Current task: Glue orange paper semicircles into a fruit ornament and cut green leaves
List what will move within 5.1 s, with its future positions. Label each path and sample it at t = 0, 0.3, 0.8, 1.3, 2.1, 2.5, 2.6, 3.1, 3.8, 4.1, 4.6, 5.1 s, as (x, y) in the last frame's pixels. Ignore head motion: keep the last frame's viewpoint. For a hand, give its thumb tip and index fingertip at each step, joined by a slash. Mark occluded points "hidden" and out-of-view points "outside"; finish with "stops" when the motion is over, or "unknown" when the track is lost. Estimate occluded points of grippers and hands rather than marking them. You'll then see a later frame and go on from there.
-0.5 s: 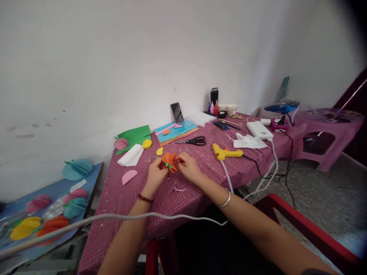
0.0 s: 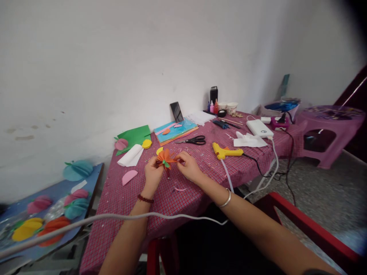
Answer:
left hand: (164, 165)/(165, 160) (162, 162)/(162, 161) (159, 161)/(160, 161) (158, 161)/(160, 161) (162, 161)/(165, 162) (164, 163)/(167, 163) (164, 163)/(168, 163) (165, 162)/(167, 163) (168, 163)/(167, 165) (170, 164)/(170, 165) (165, 160)/(162, 162) (163, 160)/(161, 161)
right hand: (179, 163)/(174, 162) (178, 161)/(174, 160) (169, 176)/(160, 166) (172, 170)/(164, 160) (178, 164)/(168, 154) (177, 160)/(170, 155) (176, 161)/(169, 156) (182, 156)/(174, 153) (177, 161)/(176, 161) (176, 163)/(174, 165) (177, 162)/(174, 158) (176, 163)/(172, 150)

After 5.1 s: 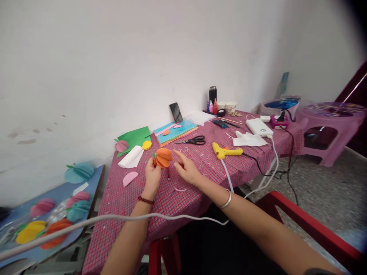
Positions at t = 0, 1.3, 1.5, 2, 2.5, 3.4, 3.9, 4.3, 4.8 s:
orange paper fruit ornament with green leaf: (163, 158) (164, 158) (164, 158) (163, 160) (169, 162) (173, 167) (171, 162) (173, 163) (173, 167)
left hand: (163, 161)/(160, 162) (161, 163)/(161, 164) (162, 161)/(161, 164) (161, 161)/(163, 161) (165, 164)/(169, 164) (170, 167)/(174, 167) (167, 162)/(167, 165) (170, 163)/(168, 164) (169, 165)/(165, 165)
right hand: (175, 164)/(172, 151) (174, 166)/(169, 156) (174, 167)/(168, 159) (179, 159)/(174, 148) (180, 157)/(172, 152) (178, 161)/(169, 161) (178, 156)/(176, 154) (177, 161)/(177, 160) (176, 164)/(174, 164)

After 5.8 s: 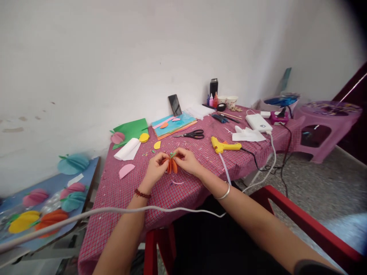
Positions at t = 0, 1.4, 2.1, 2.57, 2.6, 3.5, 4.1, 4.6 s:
orange paper fruit ornament with green leaf: (171, 164) (171, 161) (174, 162) (171, 162) (171, 162) (173, 156) (168, 158) (173, 150)
left hand: (170, 161)/(169, 161) (169, 157)/(168, 160) (170, 160)/(171, 162) (170, 160)/(171, 161) (170, 160)/(171, 161) (171, 160)/(171, 162) (171, 157)/(171, 155) (157, 151)/(155, 148)
right hand: (174, 158)/(173, 158) (175, 158)/(175, 158) (175, 158)/(175, 159) (175, 160)/(175, 161) (175, 160)/(175, 161) (177, 154)/(178, 153) stops

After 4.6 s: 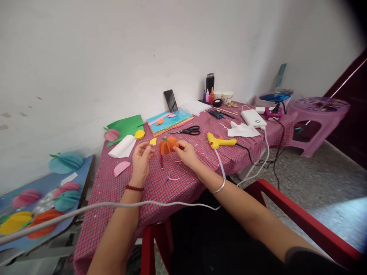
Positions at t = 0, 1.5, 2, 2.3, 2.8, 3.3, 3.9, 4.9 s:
orange paper fruit ornament with green leaf: (168, 146) (164, 151) (169, 145) (169, 145) (168, 146) (165, 152) (162, 149) (166, 155)
left hand: (152, 147)/(150, 144) (162, 154)/(164, 151) (161, 154)/(158, 151) (162, 156)/(161, 148) (161, 155)/(163, 151) (164, 155)/(165, 154) (159, 154)/(161, 154) (164, 155)/(165, 153)
right hand: (174, 148)/(174, 151) (172, 153)/(165, 151) (174, 148)/(171, 152) (174, 147)/(171, 152) (174, 149)/(169, 152) (169, 153)/(168, 156) (174, 149)/(168, 142) (168, 153)/(167, 154)

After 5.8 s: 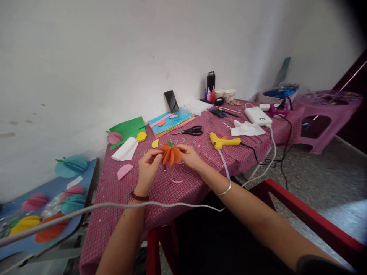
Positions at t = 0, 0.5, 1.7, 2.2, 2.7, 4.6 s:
orange paper fruit ornament with green leaf: (171, 154) (163, 160) (162, 155) (165, 155) (168, 161) (161, 109)
left hand: (160, 155)/(162, 154) (164, 156)/(165, 157) (162, 157)/(164, 160) (164, 156)/(163, 159) (165, 157)/(167, 158) (149, 127)/(144, 132)
right hand: (171, 153)/(170, 152) (171, 155)/(171, 154) (171, 151)/(168, 150) (171, 153)/(168, 154) (170, 156)/(169, 158) (192, 130)/(184, 128)

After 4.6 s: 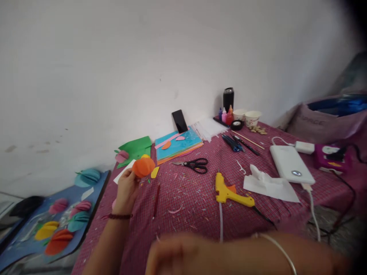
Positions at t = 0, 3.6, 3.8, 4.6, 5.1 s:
orange paper fruit ornament with green leaf: (143, 167) (86, 188) stops
left hand: (140, 168)/(137, 171) (99, 187)/(97, 187) unknown
right hand: (155, 239)/(144, 235) (182, 191)/(180, 193) (199, 200)/(203, 206) (215, 192)/(218, 195) (202, 197)/(202, 201)

